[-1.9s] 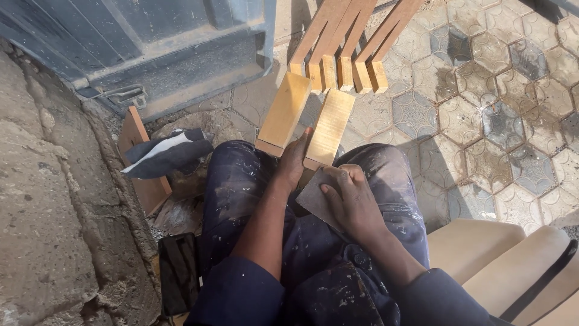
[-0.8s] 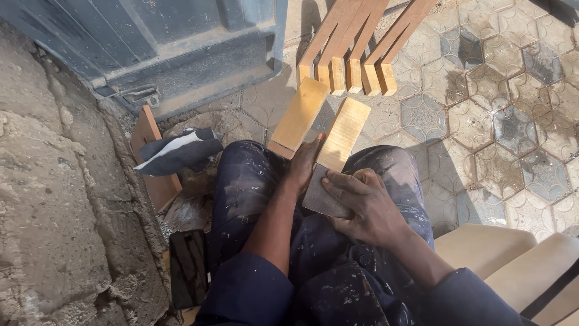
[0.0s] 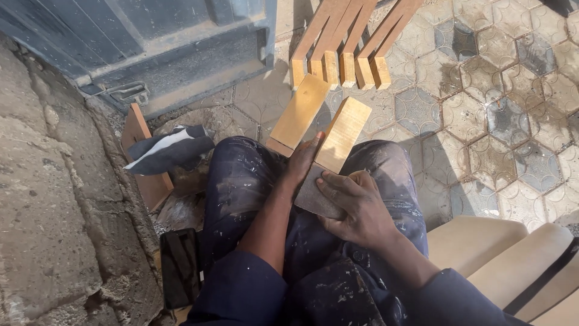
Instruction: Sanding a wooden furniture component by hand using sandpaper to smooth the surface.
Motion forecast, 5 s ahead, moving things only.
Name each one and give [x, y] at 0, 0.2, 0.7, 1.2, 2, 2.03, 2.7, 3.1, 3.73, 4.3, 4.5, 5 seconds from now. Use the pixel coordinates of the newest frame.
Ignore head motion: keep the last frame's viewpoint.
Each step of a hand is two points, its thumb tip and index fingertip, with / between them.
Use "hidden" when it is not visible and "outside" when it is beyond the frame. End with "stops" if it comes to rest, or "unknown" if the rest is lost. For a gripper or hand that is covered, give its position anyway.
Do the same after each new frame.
folded dark sandpaper: [319, 193] [326, 198] [320, 191] [323, 197] [329, 194] [328, 192] [330, 191] [325, 192] [332, 193] [326, 189] [331, 189] [326, 188]
right hand: [316, 218]/[317, 183] [324, 222]/[322, 187] [318, 215]/[314, 180] [324, 222]/[318, 188] [331, 219]/[326, 185] [328, 217]/[323, 184] [329, 214]/[325, 182] [324, 218]/[320, 184] [330, 221]/[326, 185] [323, 216]/[321, 184] [327, 216]/[326, 183] [323, 214]/[319, 183]

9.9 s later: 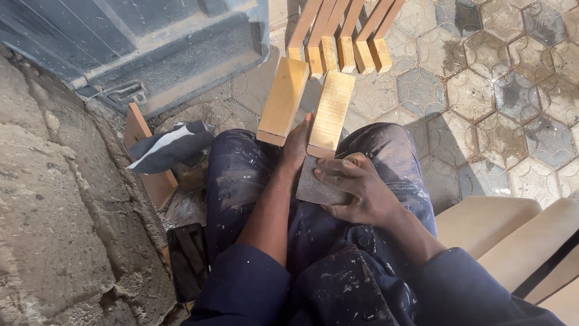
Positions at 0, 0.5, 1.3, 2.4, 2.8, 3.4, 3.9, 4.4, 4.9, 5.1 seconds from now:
V-shaped wooden furniture component with two end blocks: [326, 111] [329, 114] [320, 109] [327, 113] [326, 112] [338, 118] [347, 113] [350, 111] [350, 114] [346, 118]
folded dark sandpaper: [322, 182] [320, 178] [367, 147] [353, 137] [353, 138] [361, 135] [373, 130] [377, 129] [371, 131] [368, 134]
left hand: [307, 115]/[319, 127] [311, 116]/[323, 131] [302, 114]/[316, 121] [308, 119]/[322, 131] [306, 118]/[321, 129] [315, 123]/[329, 134] [346, 140]/[331, 117] [346, 145]/[334, 117] [344, 134]/[336, 112] [349, 128]/[341, 109]
right hand: [320, 207]/[315, 175] [318, 206]/[313, 174] [366, 156]/[363, 130] [326, 142]/[356, 119] [321, 146]/[361, 117] [336, 140]/[351, 125] [352, 135]/[360, 131] [356, 132]/[363, 129] [356, 135]/[359, 131] [350, 137]/[354, 132]

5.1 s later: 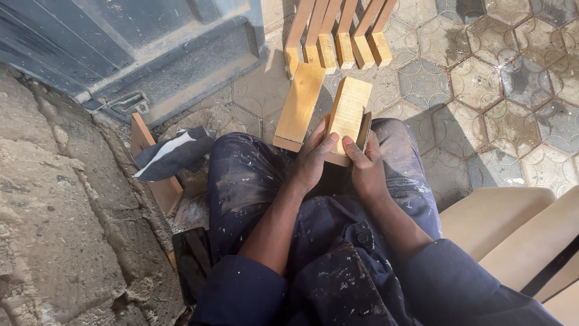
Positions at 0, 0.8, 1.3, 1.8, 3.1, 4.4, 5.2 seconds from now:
V-shaped wooden furniture component with two end blocks: [341, 117] [357, 116] [361, 116] [357, 118] [342, 107] [351, 126] [284, 129]
folded dark sandpaper: [365, 131] [381, 133] [384, 138] [404, 132] [363, 162] [415, 163] [361, 164]
left hand: [343, 127]/[336, 108] [343, 144]/[345, 118] [339, 133]/[341, 122] [347, 163]/[338, 131] [352, 167]/[348, 134] [371, 176]/[353, 154] [340, 185]/[316, 174]
right hand: [347, 136]/[351, 130] [362, 138]/[367, 130] [367, 133]/[369, 131] [395, 131]/[400, 136] [359, 161]/[374, 157] [423, 176]/[409, 146] [367, 181]/[348, 151]

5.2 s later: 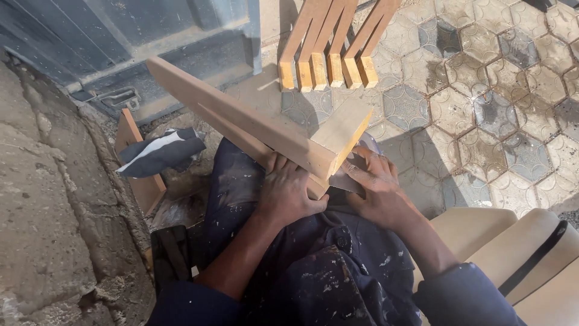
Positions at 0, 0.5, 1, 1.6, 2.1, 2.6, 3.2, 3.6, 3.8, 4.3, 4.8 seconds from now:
V-shaped wooden furniture component with two end blocks: [276, 139] [275, 137] [280, 139] [281, 136] [284, 131] [283, 135] [280, 134] [279, 137] [282, 145] [289, 140] [299, 135]
folded dark sandpaper: [347, 176] [346, 184] [332, 194] [353, 169] [350, 174] [329, 179] [314, 184] [318, 187] [324, 197] [324, 200] [319, 189]
left hand: [328, 194]/[304, 183] [328, 197]/[305, 185] [329, 197]/[301, 188] [320, 197]/[299, 180] [315, 197]/[297, 179] [319, 198]/[297, 181] [320, 201]/[297, 180] [317, 201]/[295, 175] [321, 203]/[298, 176] [313, 204]/[300, 174] [308, 203]/[304, 170]
right hand: [352, 192]/[336, 162] [355, 197]/[331, 164] [341, 211]/[316, 178] [376, 174]/[340, 152] [368, 180]/[336, 163] [342, 178]/[321, 175] [326, 181]/[305, 178] [319, 182]/[310, 183] [318, 195]/[308, 193] [331, 199]/[309, 188] [318, 201]/[307, 179]

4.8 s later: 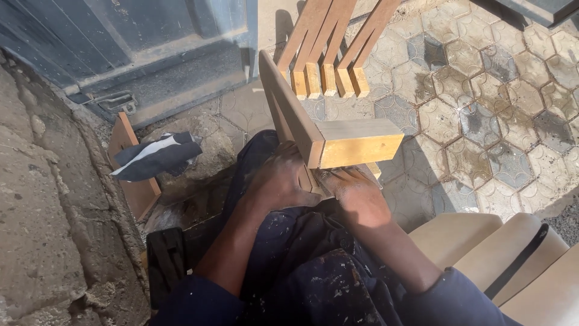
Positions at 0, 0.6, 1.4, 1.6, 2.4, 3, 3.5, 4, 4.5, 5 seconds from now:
V-shaped wooden furniture component with two end blocks: [307, 130] [299, 130] [288, 124] stops
folded dark sandpaper: [325, 184] [312, 180] [310, 183] [307, 177] [314, 179] [317, 169] [316, 163] [305, 167] [341, 165] [340, 176]
left hand: [314, 197]/[311, 165] [309, 193]/[304, 159] [309, 188]/[296, 166] [310, 185]/[296, 164] [306, 185]/[295, 165] [302, 184]/[293, 157] [306, 186]/[296, 146] [305, 183]/[297, 149] [302, 185]/[296, 162] [301, 186]/[297, 166]
right hand: [323, 196]/[314, 174] [309, 191]/[304, 173] [309, 191]/[298, 172] [306, 180]/[297, 172] [323, 191]/[304, 165] [331, 172]/[307, 154] [327, 176]/[305, 156] [327, 178]/[293, 150] [351, 170]/[332, 152] [342, 174]/[325, 160]

